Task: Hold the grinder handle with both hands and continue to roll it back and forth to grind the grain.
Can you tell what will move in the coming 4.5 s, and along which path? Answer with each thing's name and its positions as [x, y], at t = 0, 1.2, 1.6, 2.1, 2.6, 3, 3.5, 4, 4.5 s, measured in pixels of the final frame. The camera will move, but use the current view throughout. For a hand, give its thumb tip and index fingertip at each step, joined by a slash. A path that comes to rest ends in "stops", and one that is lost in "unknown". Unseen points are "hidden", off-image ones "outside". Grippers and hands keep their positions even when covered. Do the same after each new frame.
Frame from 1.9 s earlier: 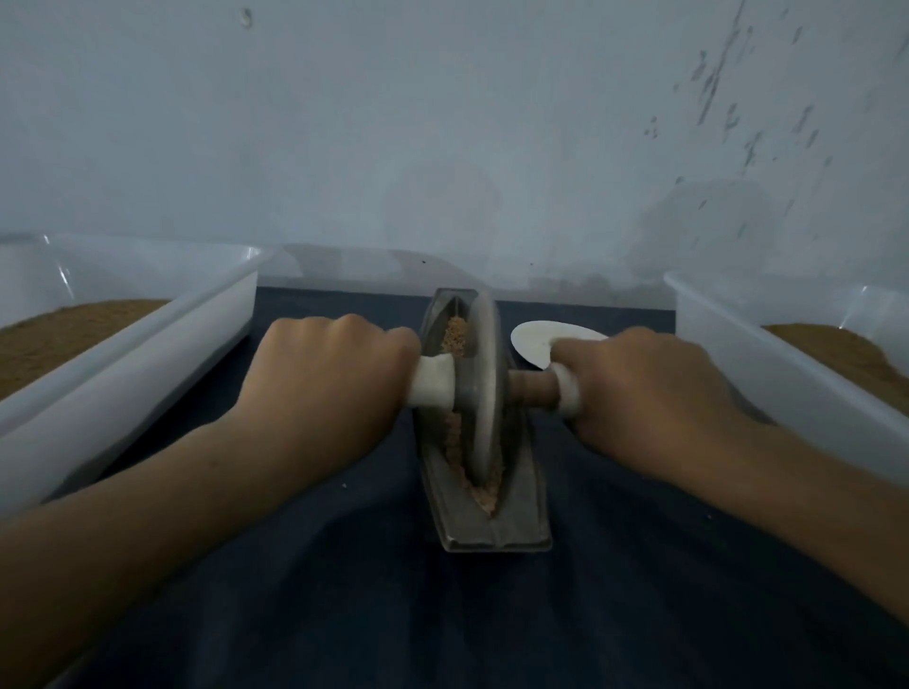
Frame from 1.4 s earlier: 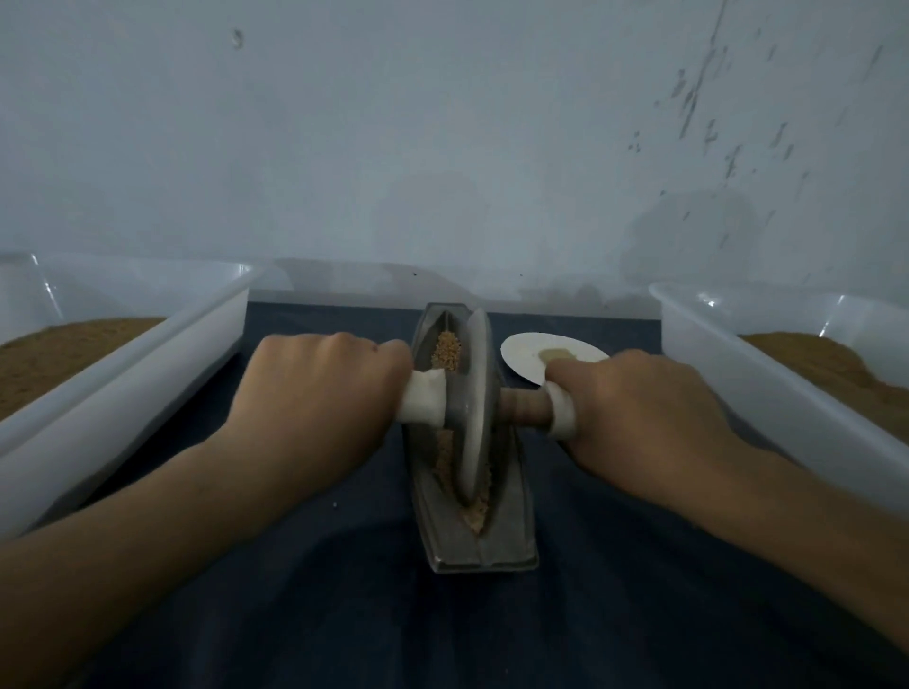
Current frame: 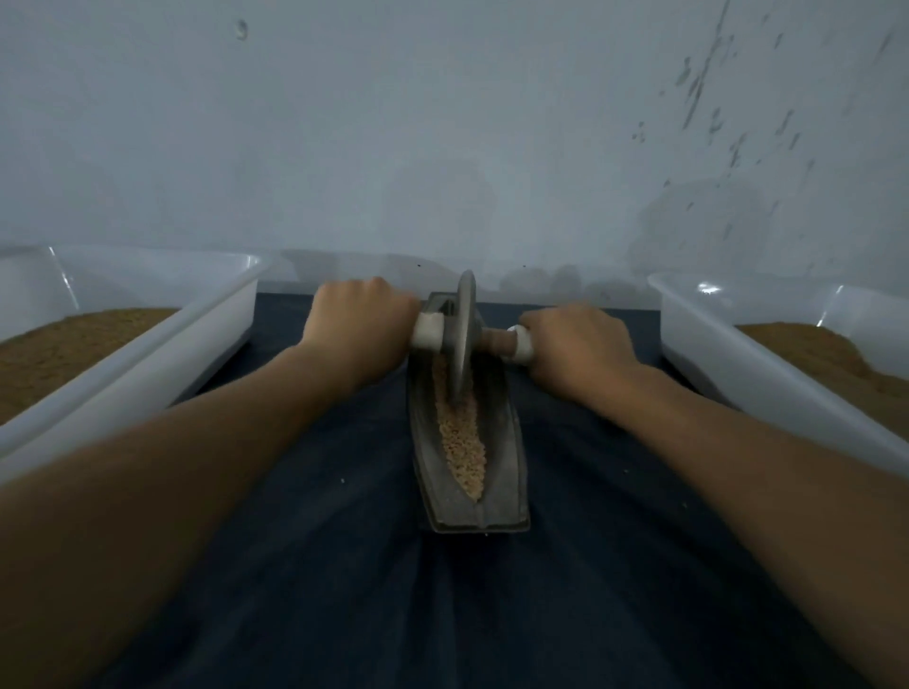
metal grinding wheel with white-wrapped handles: [464, 337] [457, 374] [459, 335] [450, 330] [455, 325] [457, 339] [460, 360] [459, 360] [463, 378]
left hand: [393, 325]/[392, 320] [372, 382]/[369, 372] [398, 331]/[387, 324] [378, 334]/[376, 333] [394, 328]/[386, 324] [383, 340]/[377, 341] [381, 350]/[374, 349] [383, 355]/[372, 357] [375, 371]/[368, 371]
right hand: [527, 354]/[530, 347] [561, 387]/[564, 374] [530, 348]/[532, 342] [530, 338]/[525, 330] [525, 334]/[521, 326] [532, 348]/[531, 338] [541, 361]/[535, 351] [541, 373]/[547, 363] [548, 383]/[554, 368]

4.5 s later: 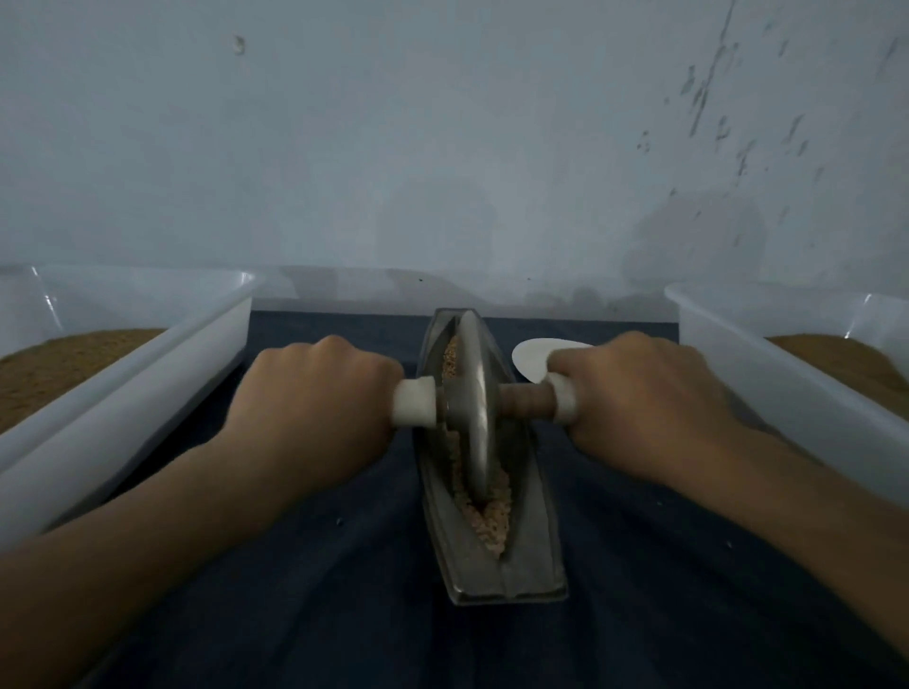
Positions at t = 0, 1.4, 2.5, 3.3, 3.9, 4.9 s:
metal grinding wheel with white-wrapped handles: [474, 402] [478, 403] [474, 397] [460, 369] [469, 385] [468, 366]
left hand: [378, 395]/[371, 396] [372, 409]/[373, 390] [366, 405]/[364, 405] [379, 372]/[363, 372] [375, 391]/[373, 387] [391, 361]/[389, 364]
right hand: [567, 404]/[574, 389] [583, 420]/[587, 400] [574, 409]/[577, 395] [556, 368]/[557, 356] [558, 394]/[559, 384] [542, 376]/[541, 371]

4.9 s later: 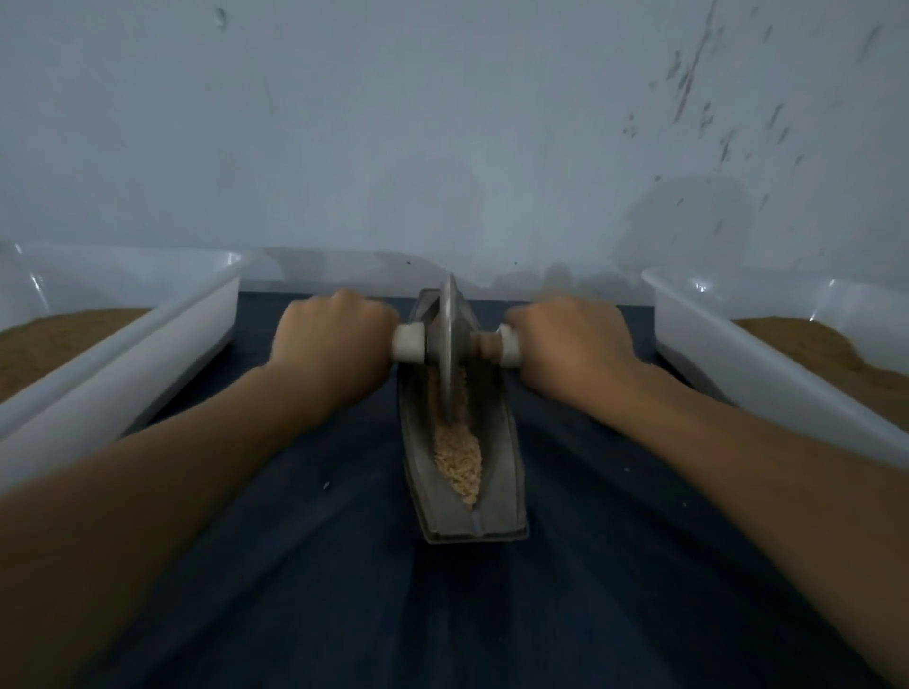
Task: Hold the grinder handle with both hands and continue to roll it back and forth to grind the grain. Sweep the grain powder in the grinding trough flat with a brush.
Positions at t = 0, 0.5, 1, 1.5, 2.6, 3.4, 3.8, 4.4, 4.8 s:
metal grinding wheel with white-wrapped handles: [450, 344] [442, 317] [430, 322] [358, 284] [353, 283] [351, 281] [355, 284] [356, 282] [362, 288]
orange-handled brush: hidden hidden hidden [571, 363] [467, 284] [470, 288] [468, 302] [467, 269] [473, 328]
left hand: [376, 340]/[374, 342] [381, 324]/[374, 325] [374, 342]/[362, 351] [344, 333]/[336, 337] [351, 335]/[337, 334] [351, 333]/[336, 333] [354, 334]/[339, 337] [347, 339]/[336, 339] [349, 341]/[337, 346]
right hand: [520, 355]/[519, 349] [514, 319]/[506, 313] [567, 336]/[578, 236] [572, 378]/[586, 358] [457, 281]/[452, 287] [474, 255]/[474, 276] [463, 276]/[459, 295] [450, 218]/[468, 241] [417, 219]/[442, 270]

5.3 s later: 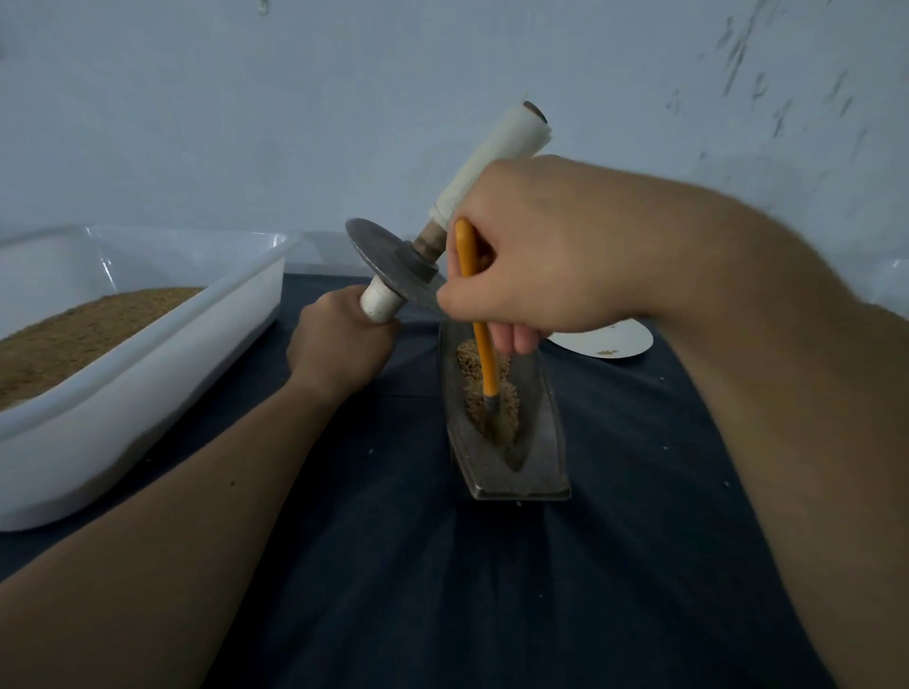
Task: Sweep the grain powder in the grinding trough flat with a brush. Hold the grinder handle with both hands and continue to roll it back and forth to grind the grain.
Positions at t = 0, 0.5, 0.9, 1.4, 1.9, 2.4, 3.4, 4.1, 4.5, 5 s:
metal grinding wheel with white-wrapped handles: [406, 267] [408, 268] [413, 271] [402, 265] [410, 271] [408, 271] [417, 278] [456, 287] [485, 307] [504, 338]
orange-handled brush: [481, 338] [510, 318] [505, 308] [498, 304] [493, 276] [517, 285] [554, 239] [619, 344] [615, 357] hidden
left hand: [394, 320]/[384, 322] [390, 320]/[381, 325] [396, 322]/[387, 317] [391, 318]/[381, 320] [394, 321]/[387, 316] [395, 322]/[388, 320] [401, 324]/[394, 316] [416, 316]/[399, 327] [416, 310]/[408, 316] [421, 336]/[424, 331]
right hand: [452, 284]/[476, 320] [467, 257]/[501, 297] [487, 261]/[505, 294] [476, 245]/[495, 279] [490, 229]/[497, 265] [529, 241]/[524, 264] [581, 166]/[566, 204] [621, 362]/[581, 322] [656, 343]/[652, 222] [564, 355]/[566, 340]

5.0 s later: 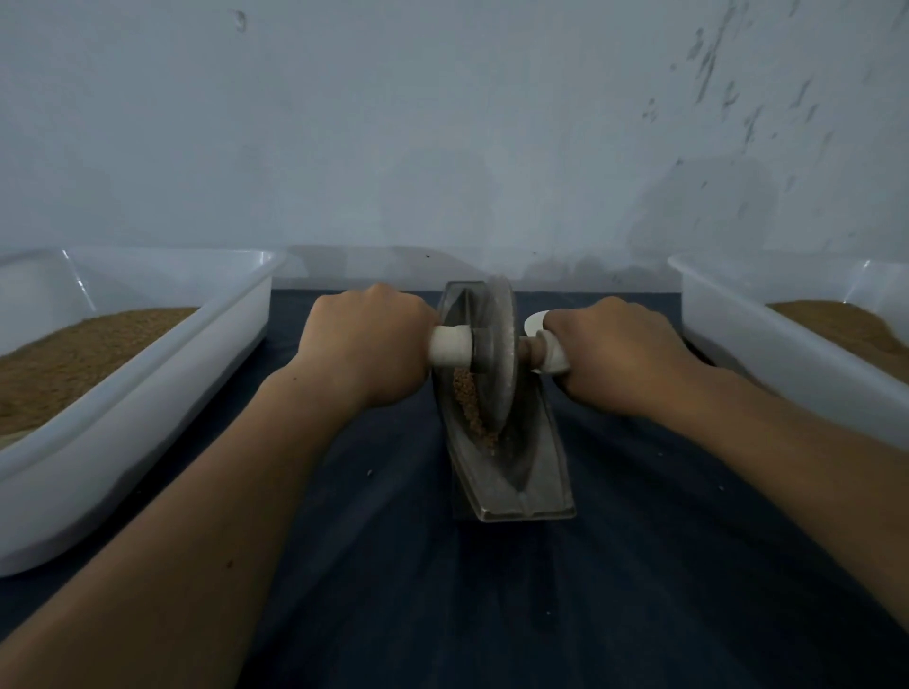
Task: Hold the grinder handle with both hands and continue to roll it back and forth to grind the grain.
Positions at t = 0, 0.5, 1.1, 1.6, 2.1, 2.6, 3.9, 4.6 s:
metal grinding wheel with white-wrapped handles: [497, 351] [499, 356] [507, 358] [487, 355] [498, 362] [488, 365] [476, 335] [499, 371]
left hand: [415, 352]/[418, 347] [405, 358]/[404, 345] [400, 348]/[399, 339] [405, 387]/[392, 373] [388, 369]/[383, 358] [399, 370]/[388, 362] [404, 337]/[396, 335] [389, 365]/[386, 355]
right hand: [557, 365]/[558, 350] [566, 372]/[578, 365] [559, 387]/[569, 370] [540, 358]/[560, 354] [557, 366]/[578, 361] [564, 371]/[579, 364] [543, 337]/[552, 329] [567, 376]/[591, 359]

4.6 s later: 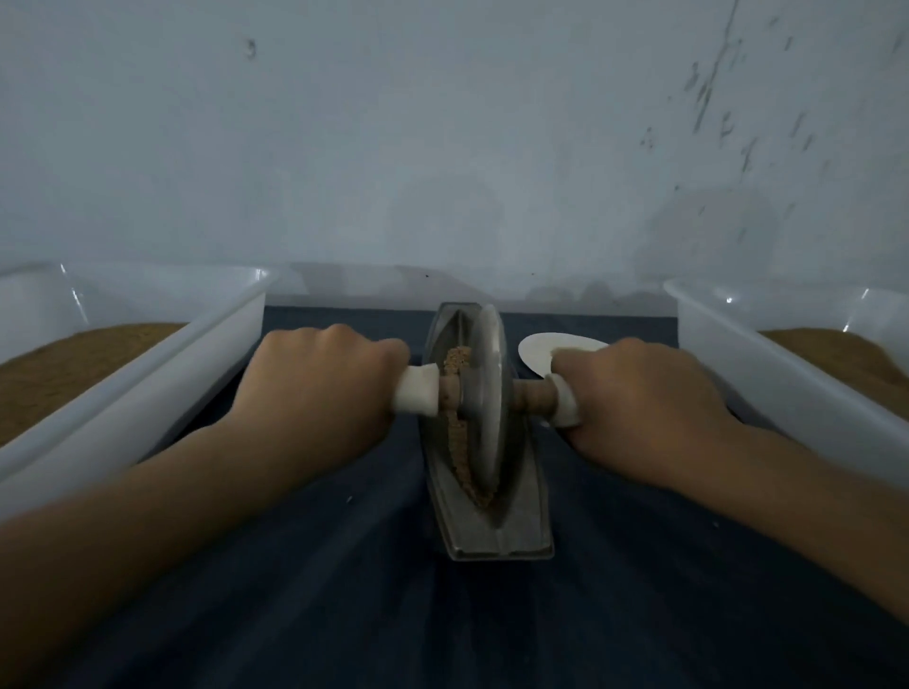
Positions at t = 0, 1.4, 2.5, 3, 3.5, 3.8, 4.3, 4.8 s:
metal grinding wheel with white-wrapped handles: [487, 395] [471, 360] [490, 392] [480, 395] [487, 393] [478, 339] [481, 338] [467, 341]
left hand: [375, 386]/[371, 377] [393, 380]/[388, 370] [391, 400]/[389, 388] [392, 403]/[387, 391] [392, 400]/[387, 387] [412, 332]/[410, 326] [412, 320]/[414, 317] [404, 346]/[405, 338]
right hand: [557, 401]/[581, 385] [537, 382]/[551, 377] [559, 418]/[575, 403] [558, 410]/[573, 394] [557, 416]/[572, 404] [520, 355]/[532, 356] stops

